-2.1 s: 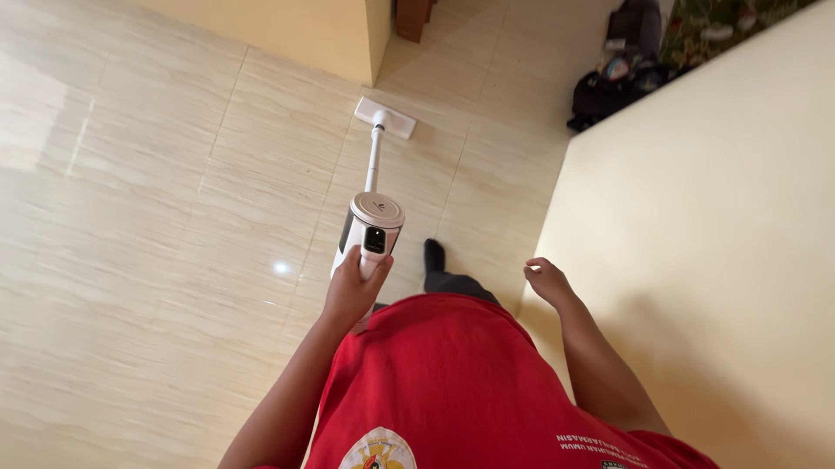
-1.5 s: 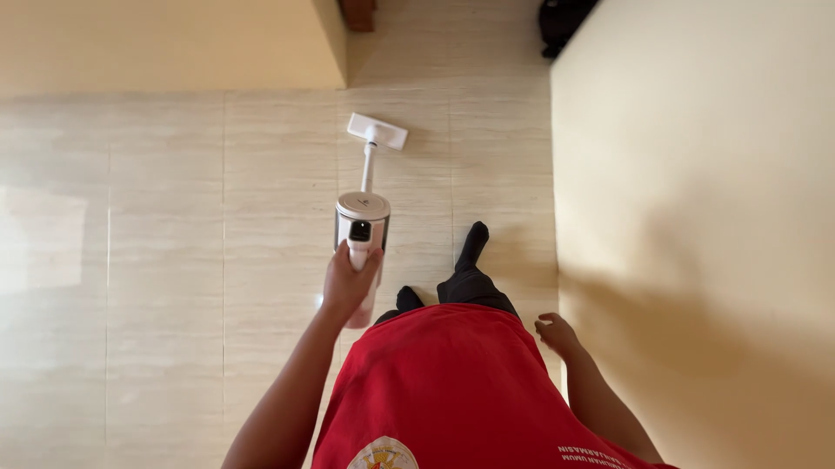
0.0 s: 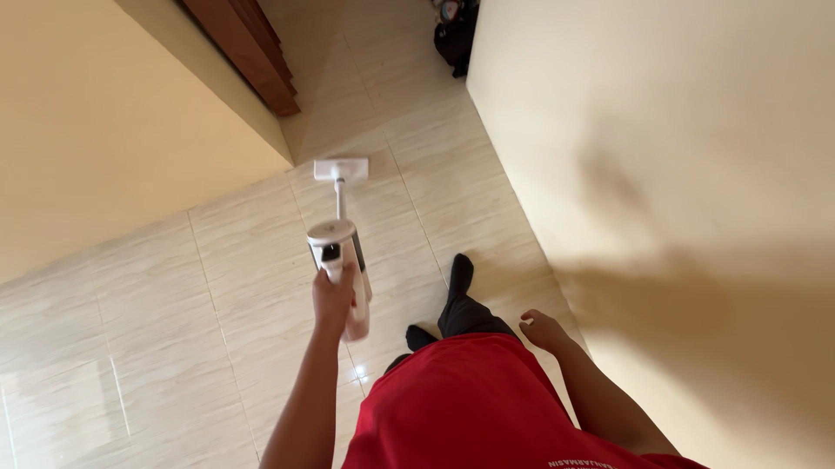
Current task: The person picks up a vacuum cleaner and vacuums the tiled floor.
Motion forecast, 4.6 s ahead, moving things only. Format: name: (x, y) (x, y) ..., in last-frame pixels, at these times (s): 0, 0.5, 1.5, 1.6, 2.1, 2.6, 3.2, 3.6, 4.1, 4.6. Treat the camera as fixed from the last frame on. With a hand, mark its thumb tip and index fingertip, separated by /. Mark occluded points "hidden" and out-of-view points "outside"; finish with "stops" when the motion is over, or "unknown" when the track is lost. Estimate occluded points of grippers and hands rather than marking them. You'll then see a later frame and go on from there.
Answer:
white stick vacuum cleaner: (333, 237) (331, 273) (338, 189) (334, 183) (326, 146) (366, 106) (411, 106) (416, 105) (415, 106) (460, 93)
left hand: (352, 264)/(349, 274) (351, 306)/(348, 315) (343, 225)/(334, 223) (335, 222)/(326, 217) (307, 182)/(309, 173) (348, 134)/(347, 131) (400, 136)/(395, 134) (403, 134)/(398, 132) (406, 136)/(398, 135) (454, 124)/(444, 125)
right hand: (516, 323)/(521, 315) (518, 335)/(522, 328) (502, 283)/(507, 279) (505, 280)/(510, 277) (494, 277)/(502, 276) (426, 281)/(433, 283) (429, 308)/(438, 312) (467, 298)/(475, 300) (507, 289)/(512, 291) (525, 300)/(532, 302)

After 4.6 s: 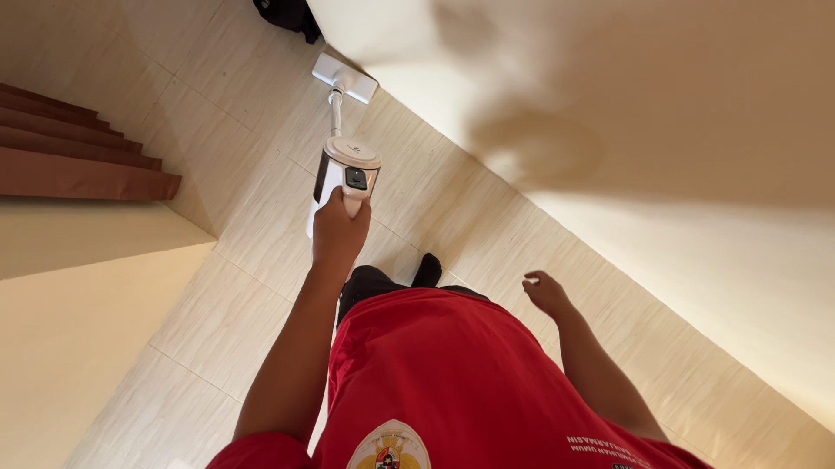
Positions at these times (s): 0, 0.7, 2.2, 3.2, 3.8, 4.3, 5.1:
white stick vacuum cleaner: (351, 159) (283, 141) (280, 269) (303, 315) (287, 331) (319, 293) (251, 346)
left hand: (367, 201)/(356, 201) (289, 185)/(280, 181) (279, 320)/(274, 315) (308, 360)/(301, 353) (290, 377)/(283, 370) (323, 333)/(316, 328) (246, 389)/(241, 384)
right hand: (522, 282)/(527, 275) (445, 291)/(452, 285) (397, 390)/(406, 383) (386, 446)/(395, 438) (383, 439)/(392, 431) stops

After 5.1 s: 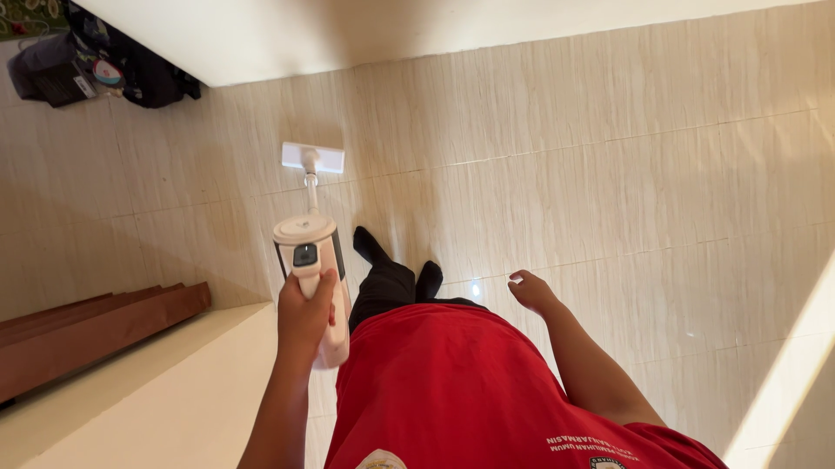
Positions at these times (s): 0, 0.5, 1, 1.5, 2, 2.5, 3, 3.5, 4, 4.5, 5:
white stick vacuum cleaner: (305, 234) (301, 182) (267, 227) (280, 284) (276, 219) (267, 234) (225, 290) (266, 234) (281, 214) (311, 258) (346, 355)
left hand: (333, 270)/(329, 275) (334, 211)/(329, 216) (300, 265)/(299, 272) (323, 325)/(317, 331) (319, 248)/(312, 251) (299, 275)/(295, 275) (245, 331)/(240, 344) (292, 265)/(293, 273) (312, 238)/(312, 249) (341, 287)/(341, 302) (379, 385)/(381, 405)
right hand: (510, 283)/(513, 277) (501, 291)/(504, 285) (440, 323)/(446, 315) (430, 341)/(437, 332) (445, 345)/(452, 336) (448, 329)/(455, 321) (439, 321)/(446, 312) (438, 336)/(446, 328) (434, 350)/(441, 342) (483, 337)/(488, 326) (536, 337)/(538, 326)

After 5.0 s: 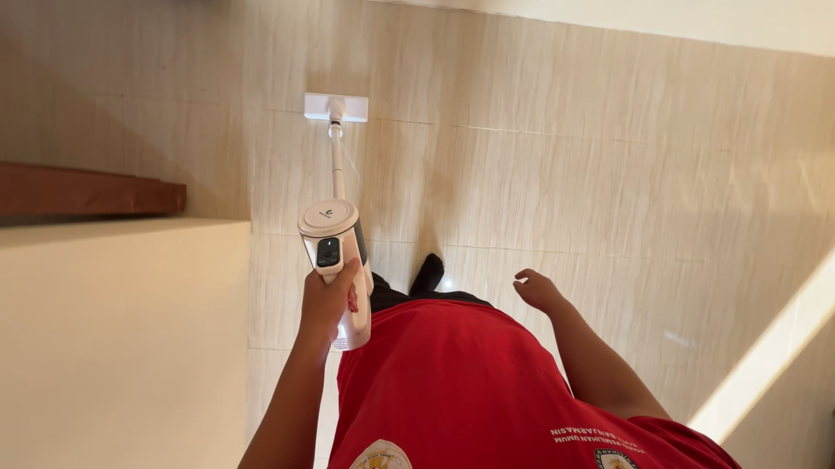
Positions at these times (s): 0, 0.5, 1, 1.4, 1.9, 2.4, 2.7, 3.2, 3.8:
white stick vacuum cleaner: (329, 223) (345, 197) (345, 120) (343, 76) (290, 117) (256, 158) (293, 120) (355, 77) (410, 57)
left hand: (356, 261)/(353, 282) (372, 233)/(369, 249) (372, 155)/(367, 169) (368, 111)/(364, 124) (307, 159)/(298, 174) (264, 205)/(251, 219) (304, 166)/(294, 178) (372, 120)/(365, 133) (436, 95)/(430, 109)
right hand: (513, 282)/(516, 275) (507, 267)/(510, 259) (482, 264)/(486, 258) (456, 255)/(460, 248) (449, 262)/(455, 256) (430, 252)/(435, 247) (441, 254)/(446, 248) (455, 276)/(460, 272) (528, 227)/(532, 221)

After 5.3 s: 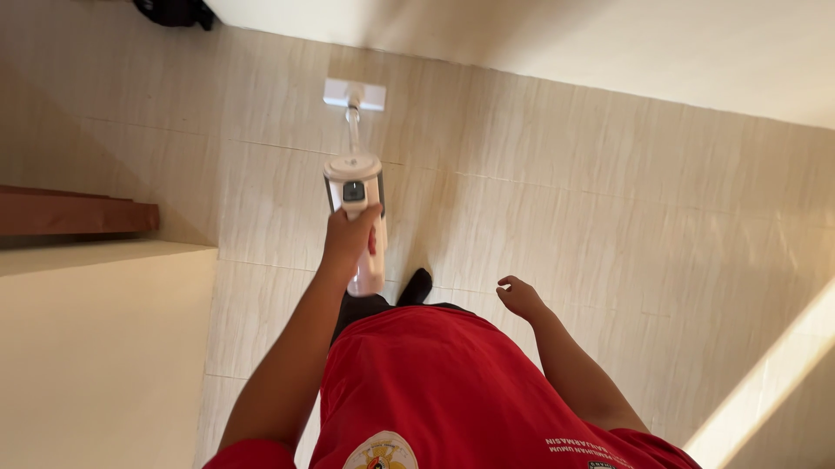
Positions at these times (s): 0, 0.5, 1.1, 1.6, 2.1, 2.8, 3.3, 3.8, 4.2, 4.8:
white stick vacuum cleaner: (352, 175) (372, 144) (336, 203) (326, 210) (360, 146) (338, 198) (324, 225) (343, 194) (351, 208) (356, 253)
left hand: (379, 207)/(375, 219) (398, 176)/(392, 187) (355, 239)/(350, 253) (348, 244)/(342, 260) (382, 178)/(377, 191) (357, 238)/(352, 252) (346, 261)/(341, 276) (372, 225)/(368, 239) (377, 245)/(382, 243) (319, 298)/(332, 284)
right hand: (497, 289)/(501, 282) (501, 296)/(504, 289) (502, 287)/(506, 280) (494, 279)/(497, 272) (499, 292)/(503, 286) (494, 289)/(498, 282) (476, 258)/(486, 240) (410, 264)/(411, 245) (361, 281)/(372, 244) (359, 297)/(372, 280)

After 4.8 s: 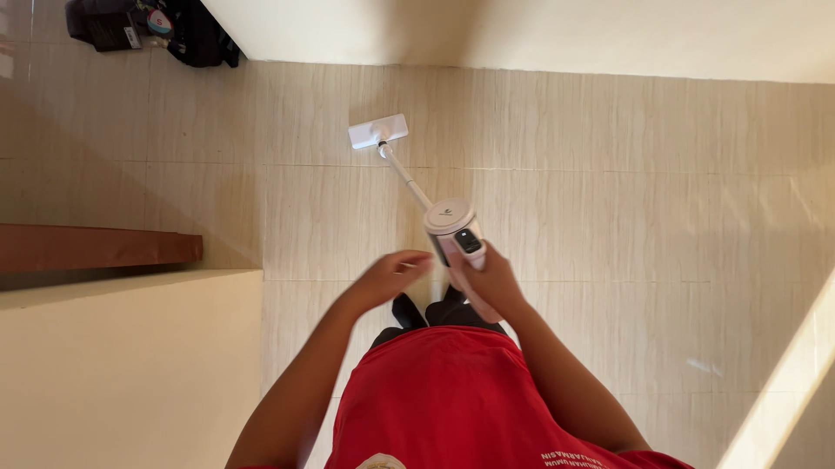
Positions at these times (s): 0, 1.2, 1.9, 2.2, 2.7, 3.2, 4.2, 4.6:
white stick vacuum cleaner: (450, 221) (432, 138) (374, 118) (351, 161) (348, 229) (329, 168) (333, 191) (353, 240)
left hand: (426, 265)/(428, 256) (368, 274)/(364, 276) (307, 285)/(305, 284) (243, 288)/(241, 287) (271, 275)/(270, 272) (244, 295)/(243, 293) (257, 286)/(257, 285) (265, 273)/(264, 271)
right hand: (461, 261)/(467, 246) (449, 178)/(454, 158) (377, 154)/(387, 149) (351, 202)/(365, 191) (357, 276)/(364, 257) (335, 211)/(345, 202) (335, 236)/(345, 221) (364, 294)/(366, 283)

